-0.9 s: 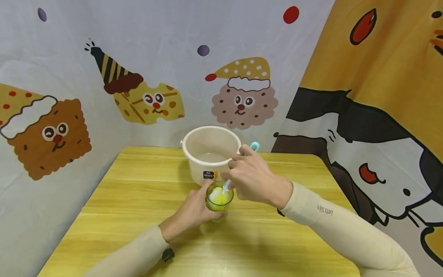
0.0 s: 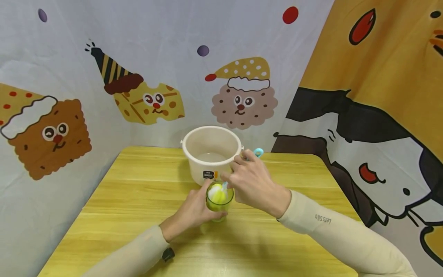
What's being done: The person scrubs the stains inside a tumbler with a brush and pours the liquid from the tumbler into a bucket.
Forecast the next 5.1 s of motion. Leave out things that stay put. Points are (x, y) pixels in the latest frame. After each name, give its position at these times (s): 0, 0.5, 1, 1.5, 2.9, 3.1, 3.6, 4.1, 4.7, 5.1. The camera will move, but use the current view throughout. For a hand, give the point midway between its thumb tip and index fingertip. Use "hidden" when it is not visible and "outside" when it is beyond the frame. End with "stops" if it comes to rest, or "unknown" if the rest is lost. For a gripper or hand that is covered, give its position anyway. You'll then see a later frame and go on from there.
sponge cup brush with light blue handle: (236, 175) (235, 176) (236, 174) (237, 175) (237, 178) (237, 178) (235, 179) (231, 182) stops
right hand: (229, 182) (232, 177) (235, 176) (236, 176) (240, 183) (241, 184) (237, 185) (233, 187) (226, 189) (228, 189)

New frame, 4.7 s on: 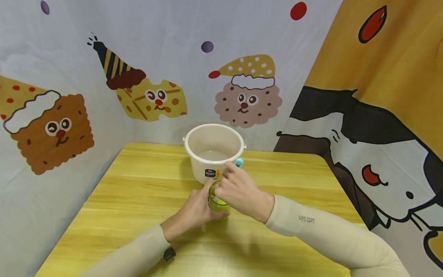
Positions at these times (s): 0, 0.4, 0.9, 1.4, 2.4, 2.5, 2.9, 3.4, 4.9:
sponge cup brush with light blue handle: (229, 183) (232, 184) (230, 184) (231, 181) (239, 179) (239, 179) (241, 179) (245, 180) (238, 177)
right hand: (228, 188) (230, 188) (229, 189) (230, 185) (239, 184) (240, 183) (241, 183) (241, 188) (236, 179)

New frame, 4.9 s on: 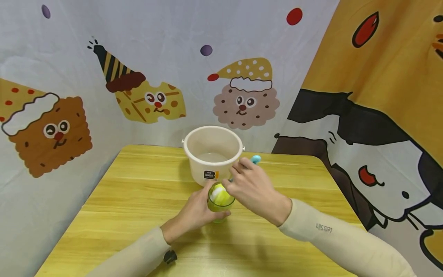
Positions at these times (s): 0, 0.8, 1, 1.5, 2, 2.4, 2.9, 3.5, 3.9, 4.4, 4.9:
right hand: (235, 181) (230, 178) (229, 179) (229, 179) (232, 179) (234, 181) (236, 180) (238, 189) (238, 191) (237, 191) (233, 188)

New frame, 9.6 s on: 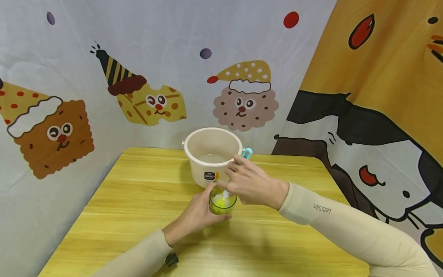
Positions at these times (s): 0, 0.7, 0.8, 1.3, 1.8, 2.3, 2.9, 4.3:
right hand: (229, 188) (233, 183) (234, 182) (237, 183) (235, 189) (231, 191) (234, 191) (241, 182)

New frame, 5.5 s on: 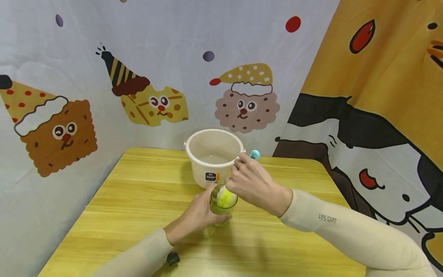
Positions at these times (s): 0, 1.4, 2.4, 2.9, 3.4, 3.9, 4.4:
right hand: (239, 179) (237, 182) (231, 184) (232, 183) (232, 182) (230, 183) (236, 186)

